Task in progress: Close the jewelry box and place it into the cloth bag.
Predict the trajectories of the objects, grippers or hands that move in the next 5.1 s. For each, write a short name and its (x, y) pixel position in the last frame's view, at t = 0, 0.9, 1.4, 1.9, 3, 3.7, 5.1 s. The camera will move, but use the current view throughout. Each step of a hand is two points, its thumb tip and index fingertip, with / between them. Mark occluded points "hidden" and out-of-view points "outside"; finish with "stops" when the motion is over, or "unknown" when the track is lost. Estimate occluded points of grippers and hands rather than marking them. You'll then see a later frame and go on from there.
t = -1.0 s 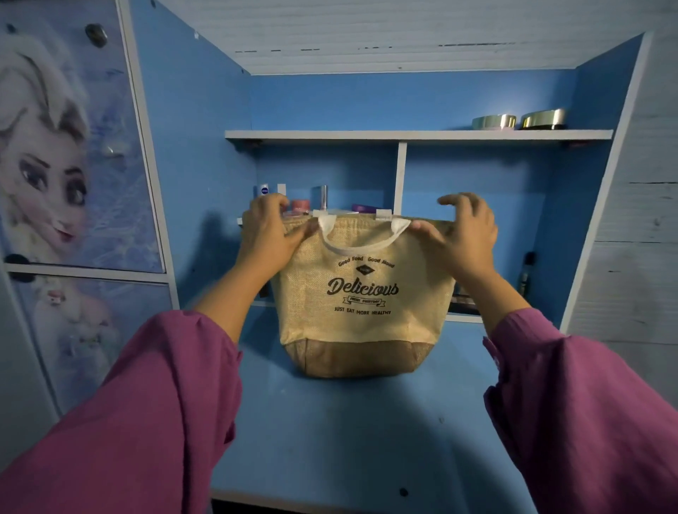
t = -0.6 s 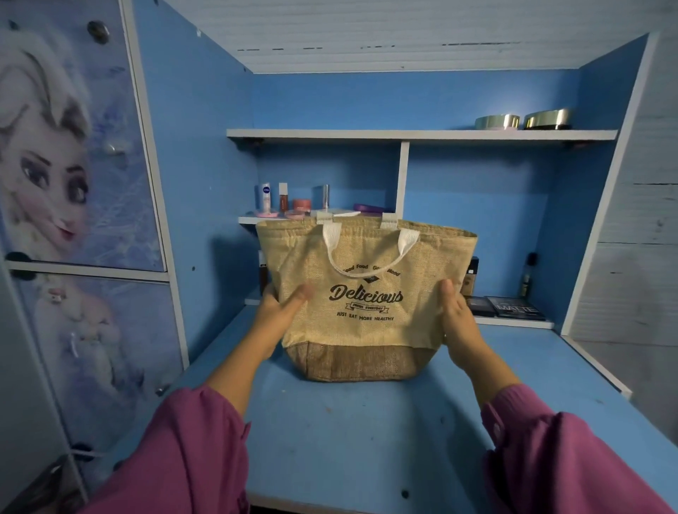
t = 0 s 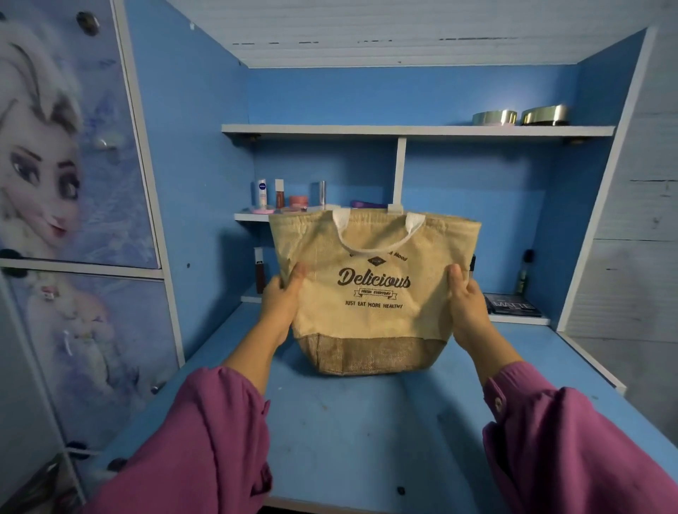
beige cloth tote bag: (374, 290) (374, 296) (377, 298) (376, 297) (487, 283) (490, 296) (489, 296)
left hand: (302, 260)/(299, 272) (320, 350)/(305, 310) (317, 265)/(299, 268) (312, 253)/(307, 276) (416, 272)/(408, 266) (419, 287)/(394, 268) (421, 323)/(395, 299)
right hand: (455, 261)/(445, 273) (426, 350)/(427, 313) (456, 278)/(445, 295) (450, 270)/(438, 292) (576, 276)/(571, 282) (576, 292)/(586, 283) (535, 297)/(590, 281)

